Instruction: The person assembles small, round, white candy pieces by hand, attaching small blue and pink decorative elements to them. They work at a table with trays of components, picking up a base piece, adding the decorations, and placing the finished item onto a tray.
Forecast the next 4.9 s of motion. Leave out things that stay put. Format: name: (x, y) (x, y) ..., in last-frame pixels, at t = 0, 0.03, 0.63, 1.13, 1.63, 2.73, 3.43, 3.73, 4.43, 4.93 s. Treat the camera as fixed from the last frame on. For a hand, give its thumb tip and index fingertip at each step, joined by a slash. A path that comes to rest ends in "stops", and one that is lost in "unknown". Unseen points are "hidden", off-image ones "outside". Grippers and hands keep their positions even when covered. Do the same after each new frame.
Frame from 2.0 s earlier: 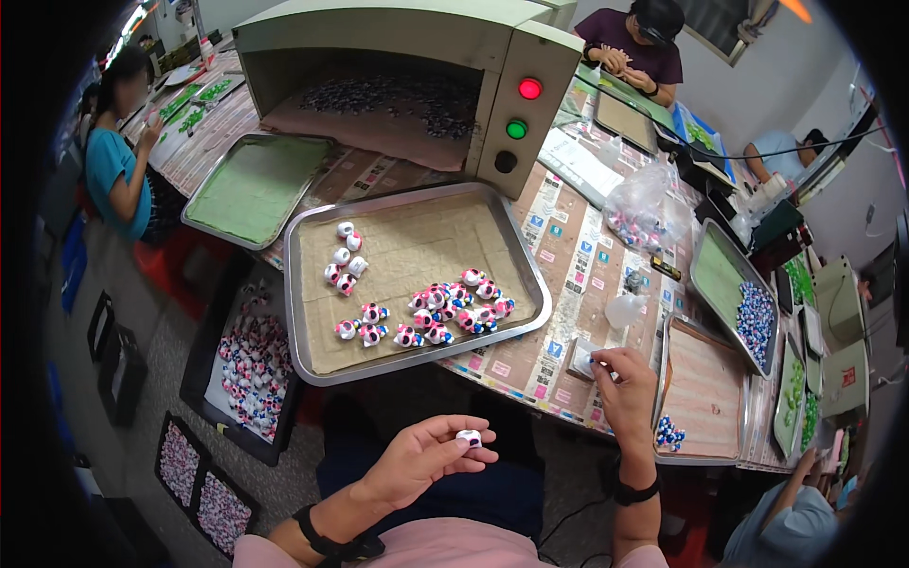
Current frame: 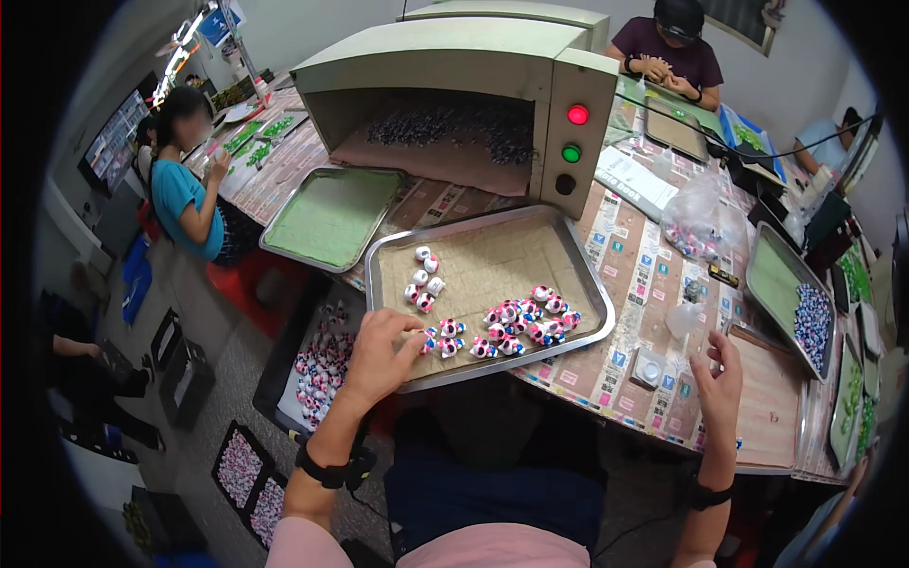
round white candy piece: (419, 342) (418, 342) (424, 366) stops
small blue and pink decoration: (429, 345) (428, 345) (434, 364) stops
translucent plastic glue bottle: (683, 319) (683, 319) (678, 315) (699, 366) (683, 394) (688, 357) (684, 332) stops
handful of white and pink candy pieces: (422, 290) (422, 290) (433, 276) (394, 290) (422, 399) (484, 463) (483, 478) (505, 494) (545, 484) (569, 461)
small blue and pink decoration: hidden hidden hidden hidden hidden hidden hidden (728, 437) (687, 438) (655, 413)
left hand: (420, 339)/(415, 327) (420, 336)/(415, 323) (441, 294)/(440, 276) (391, 256)/(396, 263) (418, 369)/(441, 369) (484, 434)/(509, 434) (481, 445)/(503, 446) (506, 463)/(527, 462) (548, 458)/(564, 454) (570, 440)/(584, 429)
right hand: (694, 362)/(711, 334) (692, 361)/(710, 333) (664, 325)/(684, 303) (683, 369)/(700, 347) (664, 400)/(687, 386) (673, 362)/(686, 350) (734, 423)/(738, 409) (727, 442)/(730, 435) (693, 446)/(688, 424) (659, 420)/(653, 403)

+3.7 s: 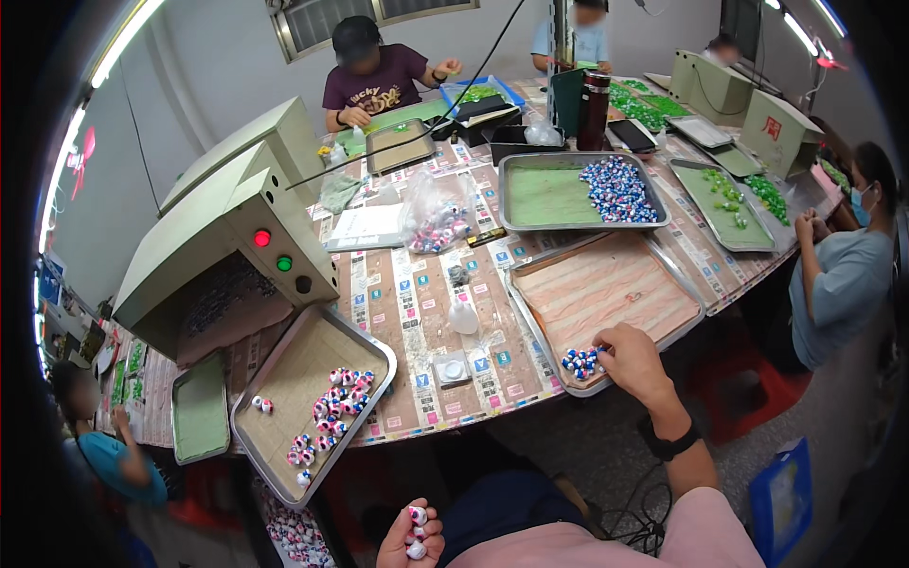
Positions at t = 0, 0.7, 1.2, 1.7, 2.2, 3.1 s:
handful of white and pink candy pieces: (416, 532) (429, 510) (418, 485) (440, 483) (428, 470) (432, 438)
small blue and pink decoration: (599, 349) (531, 394) (486, 396) (464, 372) (451, 366) (453, 412)
left hand: (403, 510)/(421, 499) (419, 489)/(437, 477) (411, 469)/(427, 452) (431, 466)/(445, 453) (419, 452)/(433, 442) (436, 427)/(447, 413)
right hand: (602, 354)/(601, 347) (542, 396)/(524, 382) (492, 400)/(479, 390) (468, 374)/(462, 363) (462, 372)/(455, 363) (459, 415)/(454, 403)

